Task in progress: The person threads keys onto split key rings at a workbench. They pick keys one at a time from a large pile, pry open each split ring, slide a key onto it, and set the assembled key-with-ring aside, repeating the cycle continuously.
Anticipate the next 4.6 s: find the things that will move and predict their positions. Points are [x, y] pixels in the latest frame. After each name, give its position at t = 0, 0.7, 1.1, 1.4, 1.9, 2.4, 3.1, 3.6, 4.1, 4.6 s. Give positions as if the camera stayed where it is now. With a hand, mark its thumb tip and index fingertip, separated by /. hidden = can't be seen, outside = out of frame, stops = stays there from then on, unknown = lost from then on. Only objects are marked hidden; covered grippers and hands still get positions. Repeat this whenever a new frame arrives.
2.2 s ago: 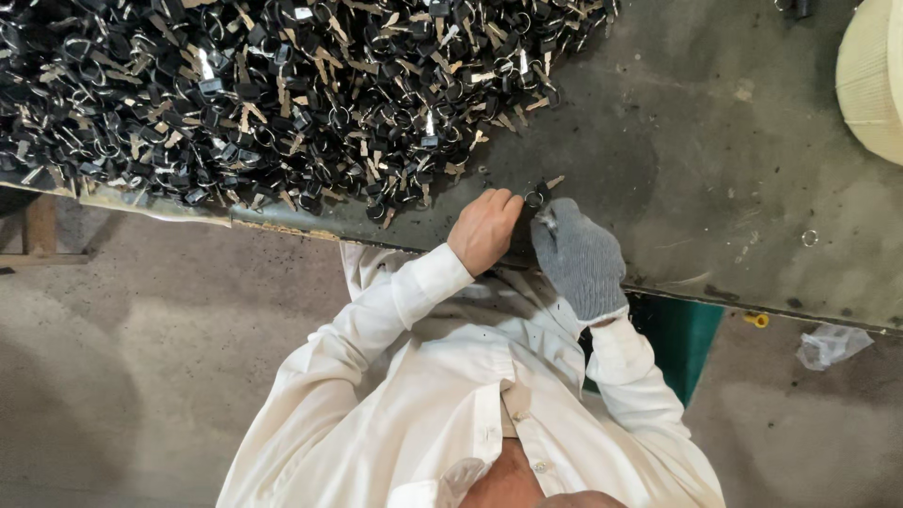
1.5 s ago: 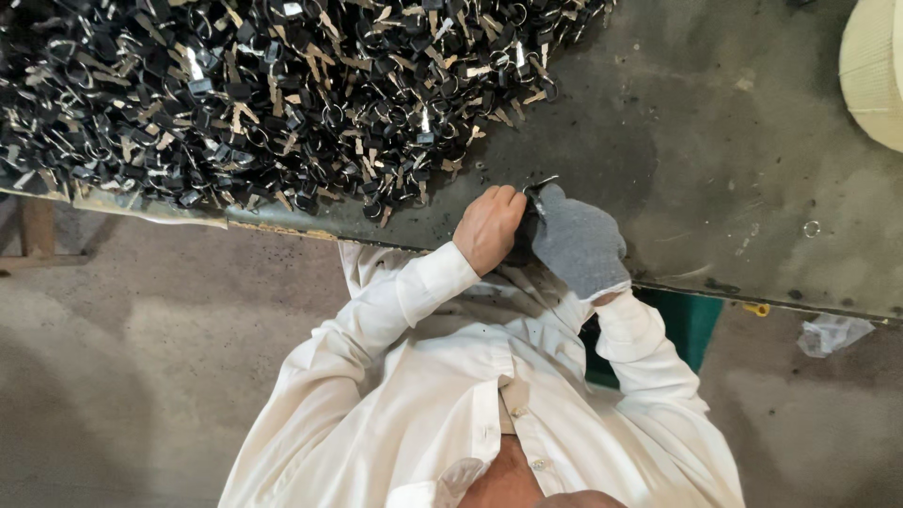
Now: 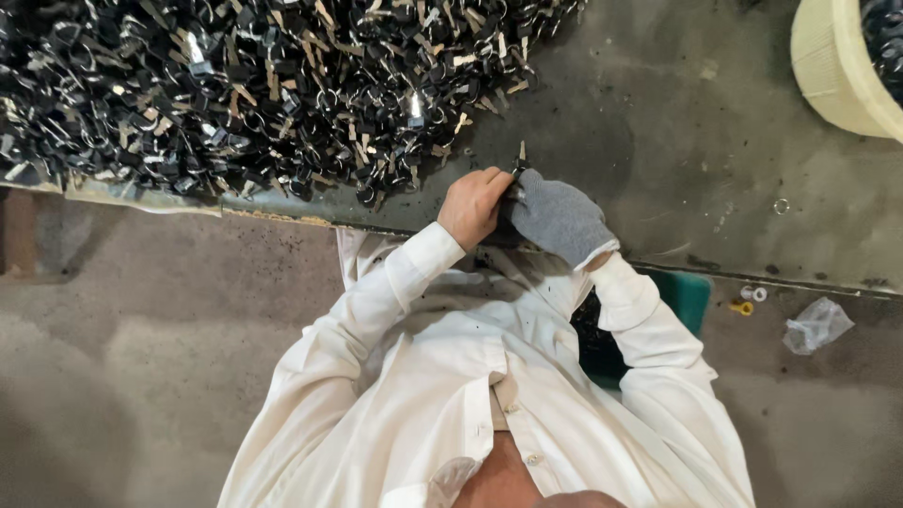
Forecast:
small blade tool with wrapped handle: [516, 195] [537, 196] [560, 186] [560, 188] [562, 188] [540, 182] [531, 183] [528, 195] [530, 189] [533, 184]
black-headed keys on split ring: [518, 167] [522, 177] [528, 192] [533, 196] [536, 196] [528, 174] [518, 169] [528, 170] [529, 170] [511, 154]
left hand: [496, 197]/[510, 179] [521, 185]/[529, 162] [522, 199]/[535, 177] [516, 193]/[523, 177] [529, 204]/[539, 188] [509, 191]/[511, 176] [503, 188]/[505, 169] [499, 198]/[521, 168] [523, 182]/[531, 159] [500, 182]/[506, 158]
right hand: [509, 202]/[521, 188] [521, 207]/[538, 197] [535, 197]/[555, 176] [539, 210]/[549, 174] [542, 210]/[555, 176] [532, 185]/[551, 177] [521, 190]/[540, 182] [520, 199]/[534, 183] [531, 194]/[540, 181] [523, 187]/[542, 183]

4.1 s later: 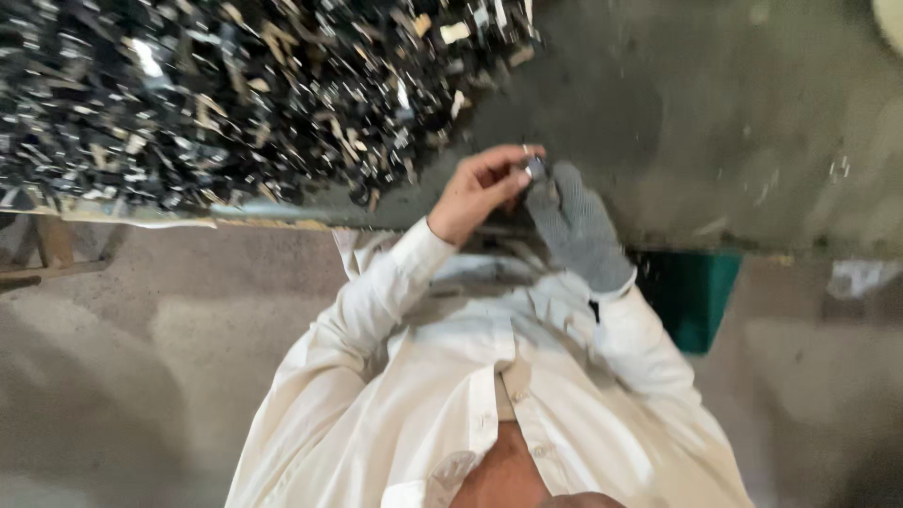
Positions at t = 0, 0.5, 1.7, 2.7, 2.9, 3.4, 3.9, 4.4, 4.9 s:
small blade tool with wrapped handle: [536, 184] [539, 178] [532, 167] [569, 177] [538, 191] [525, 170] [517, 168] [514, 161] [513, 158]
black-headed keys on split ring: [533, 164] [514, 143] [510, 144] [518, 156] [528, 151] [512, 157] [513, 156] [513, 153] [509, 144]
left hand: [526, 178]/[535, 150] [503, 175]/[507, 148] [498, 176]/[506, 158] [504, 170]/[507, 152] [504, 161]/[516, 133] [491, 175]/[496, 157] [492, 179]/[497, 164] [495, 177]/[499, 163] [489, 170]/[495, 152]
right hand: [536, 194]/[545, 179] [527, 183]/[549, 176] [524, 173]/[546, 159] [546, 190]/[572, 172] [527, 200]/[546, 174] [516, 181]/[535, 170] [516, 178]/[535, 168] [517, 174]/[537, 164] [513, 172]/[533, 161]

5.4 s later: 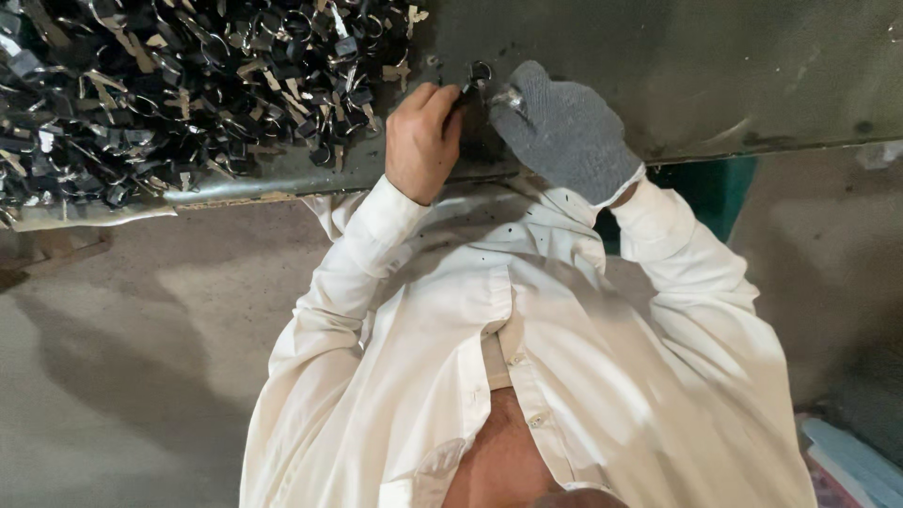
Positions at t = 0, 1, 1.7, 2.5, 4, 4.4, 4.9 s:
small blade tool with wrapped handle: [506, 99] [479, 130] [522, 134] [527, 97] [495, 117] stops
black-headed keys on split ring: [476, 78] [452, 100] [493, 126] [504, 104] [565, 49] stops
left hand: [458, 113]/[457, 94] [452, 120]/[446, 79] [482, 142]/[500, 114] [429, 110]/[420, 92] [464, 131]/[460, 118] [457, 125]/[454, 111] [470, 119]/[466, 113]
right hand: [502, 109]/[524, 91] [471, 141]/[494, 122] [478, 157]/[496, 138] [493, 149]/[507, 127] [491, 143]/[495, 118] [499, 138]/[500, 114] [496, 146]/[493, 122]

